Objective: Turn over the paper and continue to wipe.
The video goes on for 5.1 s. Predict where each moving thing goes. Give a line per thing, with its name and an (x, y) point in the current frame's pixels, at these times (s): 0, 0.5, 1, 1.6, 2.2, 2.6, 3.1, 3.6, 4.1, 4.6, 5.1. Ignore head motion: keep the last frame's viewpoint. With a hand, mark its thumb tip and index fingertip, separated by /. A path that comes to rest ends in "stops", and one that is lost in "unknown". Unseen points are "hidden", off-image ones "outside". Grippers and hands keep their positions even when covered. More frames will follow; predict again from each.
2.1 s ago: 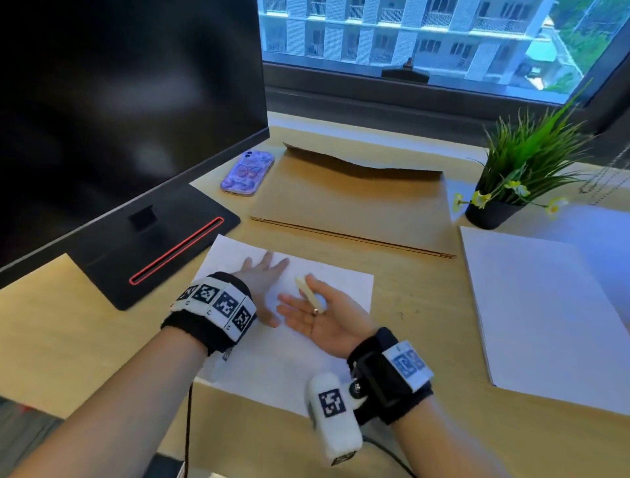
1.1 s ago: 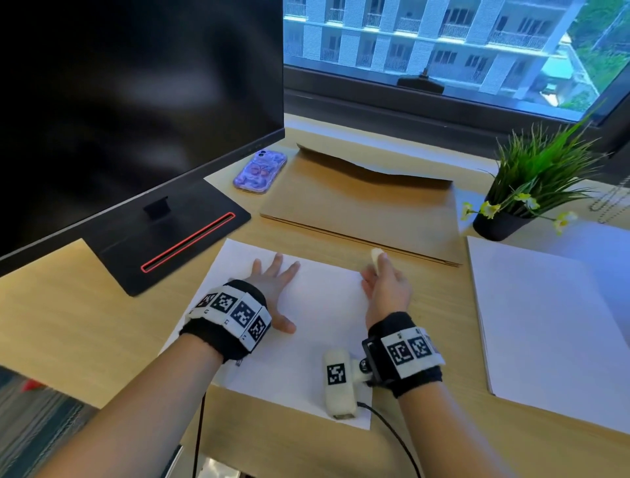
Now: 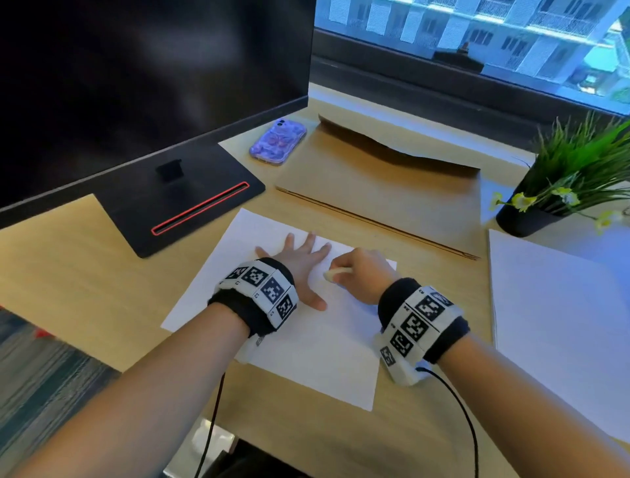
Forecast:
white stick eraser: (338, 273) (333, 282) (340, 260) (343, 274) (346, 257) (346, 258) (348, 257) (341, 248) (338, 237) (339, 241) (354, 268)
left hand: (324, 310)/(327, 245) (325, 313)/(324, 242) (327, 312)/(326, 242) (325, 313)/(325, 242) (324, 312)/(325, 242) (324, 313)/(325, 242) (324, 314)/(325, 243) (324, 312)/(318, 241) (325, 312)/(319, 241) (325, 312)/(319, 241) (347, 292)/(323, 239)
right hand: (333, 271)/(329, 273) (323, 283)/(326, 288) (334, 258)/(331, 257) (339, 272)/(333, 270) (344, 255)/(338, 253) (344, 255)/(339, 253) (345, 256)/(339, 255) (336, 246)/(334, 243) (337, 235)/(330, 233) (335, 241)/(331, 238) (342, 266)/(344, 266)

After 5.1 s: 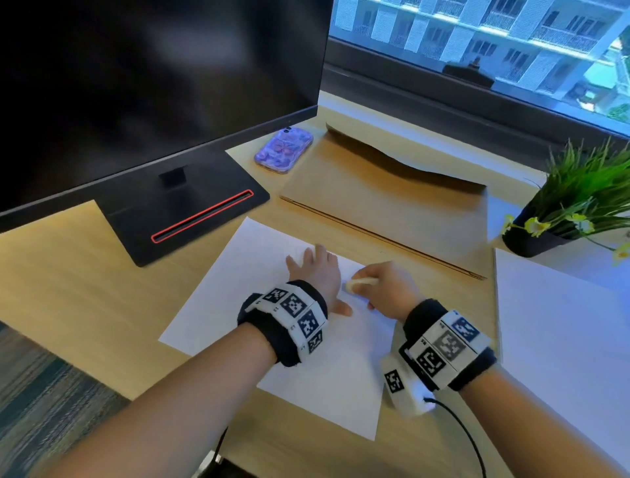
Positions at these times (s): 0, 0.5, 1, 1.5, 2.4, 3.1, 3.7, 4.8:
white stick eraser: (358, 284) (349, 283) (354, 282) (354, 281) (354, 273) (361, 279) (357, 267) (369, 285)
left hand: (351, 309)/(327, 253) (348, 315)/(331, 250) (347, 315)/(331, 252) (347, 316)/(334, 252) (348, 317)/(341, 253) (348, 318)/(340, 253) (348, 317)/(339, 253) (284, 322)/(306, 250)
right hand: (347, 282)/(348, 282) (346, 279)/(341, 284) (351, 278)/(347, 286) (356, 275)/(350, 284) (359, 265)/(349, 262) (362, 274)/(355, 277) (363, 264)/(348, 257) (370, 276)/(356, 276)

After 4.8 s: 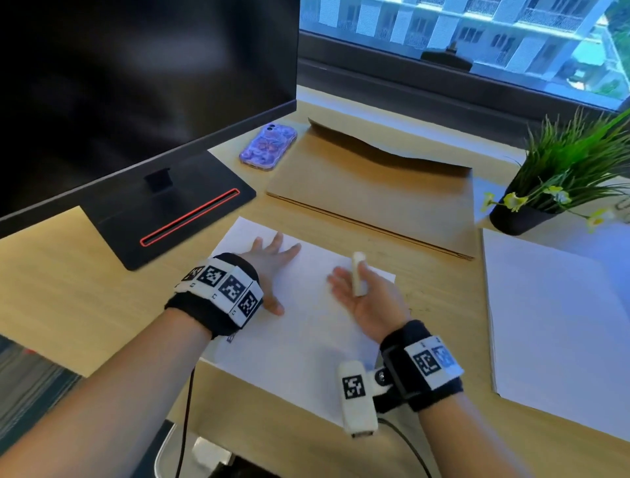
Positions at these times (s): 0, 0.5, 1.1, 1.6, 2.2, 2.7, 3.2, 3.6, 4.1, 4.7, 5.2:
white stick eraser: (358, 273) (343, 298) (338, 275) (334, 267) (320, 272) (314, 283) (309, 292) (314, 293) (319, 282) (321, 276) (324, 297)
left hand: (276, 315)/(295, 244) (298, 317)/(300, 245) (321, 315)/(312, 246) (321, 315)/(311, 245) (304, 317)/(307, 246) (305, 316)/(307, 243) stops
right hand: (358, 263)/(345, 265) (340, 281)/(325, 287) (334, 270)/(331, 273) (332, 261)/(328, 263) (315, 269)/(314, 277) (309, 281)/(310, 289) (301, 291)/(304, 296) (307, 290)/(313, 301) (313, 275)/(312, 278) (316, 273)/(320, 289) (320, 294)/(322, 310)

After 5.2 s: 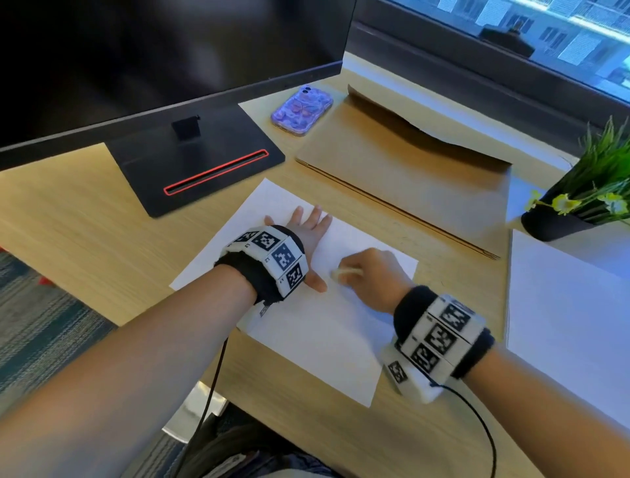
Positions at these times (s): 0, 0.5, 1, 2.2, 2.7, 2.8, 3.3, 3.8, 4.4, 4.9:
white stick eraser: (344, 273) (351, 231) (347, 221) (349, 237) (354, 245) (348, 226) (384, 243) (345, 235) (333, 244) (331, 256)
left hand: (320, 292)/(326, 215) (331, 274)/(329, 216) (333, 276)/(338, 219) (331, 276)/(335, 217) (331, 275)/(334, 215) (332, 276)/(333, 215) (330, 267)/(332, 212) (325, 275)/(331, 219) (327, 279)/(332, 217) (329, 281)/(332, 218)
right hand: (339, 270)/(340, 285) (345, 227)/(348, 225) (353, 219)/(347, 215) (350, 229)/(344, 231) (359, 236)/(348, 236) (355, 217)/(344, 214) (375, 239)/(371, 244) (346, 227)/(345, 227) (335, 231)/(336, 227) (330, 247)/(330, 243)

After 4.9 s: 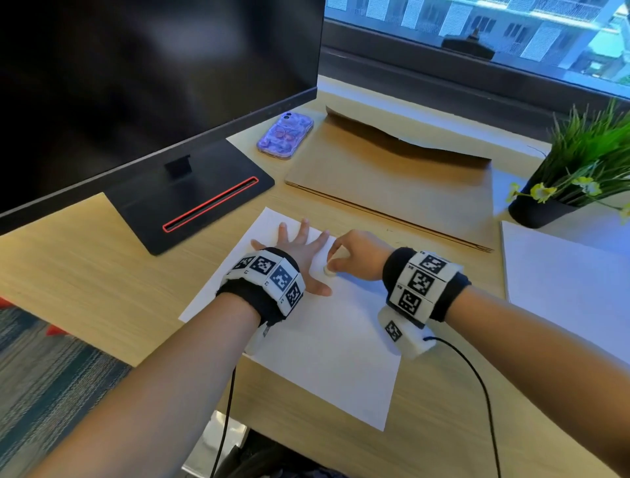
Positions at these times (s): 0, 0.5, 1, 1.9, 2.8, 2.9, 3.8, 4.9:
white stick eraser: (330, 270) (336, 262) (335, 238) (339, 237) (340, 247) (352, 267) (325, 275) (325, 274)
left hand: (331, 295)/(326, 233) (330, 293)/(325, 232) (330, 292)/(326, 232) (330, 293)/(326, 232) (330, 296)/(327, 232) (330, 296)/(325, 233) (330, 295)/(320, 229) (314, 306)/(322, 232)
right hand: (328, 262)/(327, 258) (335, 252)/(334, 248) (337, 228)/(334, 227) (340, 230)/(336, 229) (343, 242)/(340, 238) (350, 260)/(347, 258) (326, 263)/(322, 262) (325, 264)/(325, 268)

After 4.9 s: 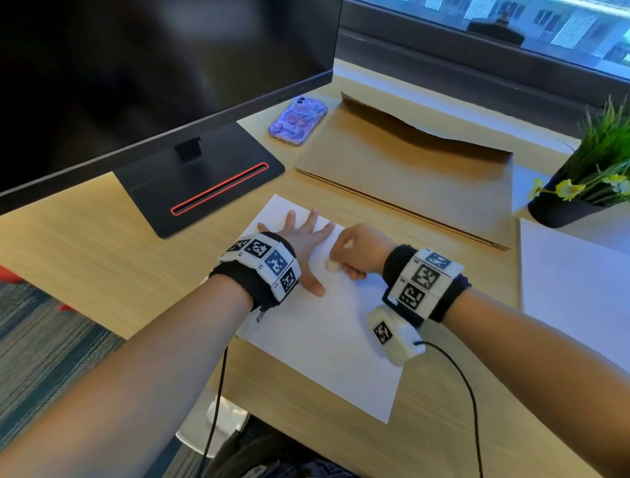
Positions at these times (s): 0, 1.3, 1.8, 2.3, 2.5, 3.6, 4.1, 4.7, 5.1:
white stick eraser: (333, 265) (323, 282) (330, 270) (338, 245) (330, 289) (386, 253) (420, 238) (431, 226) (417, 236)
left hand: (320, 297)/(331, 222) (320, 303)/(330, 220) (322, 301)/(329, 219) (319, 303)/(330, 221) (318, 304)/(330, 221) (282, 279)/(302, 214) (279, 275)/(301, 210) (278, 280)/(303, 209) (282, 280)/(304, 212)
right hand: (333, 255)/(333, 259) (323, 277)/(325, 281) (329, 264)/(333, 270) (341, 233)/(341, 243) (329, 279)/(336, 289) (382, 240)/(369, 258) (410, 230)/(397, 234) (422, 218)/(404, 226) (408, 229)/(395, 233)

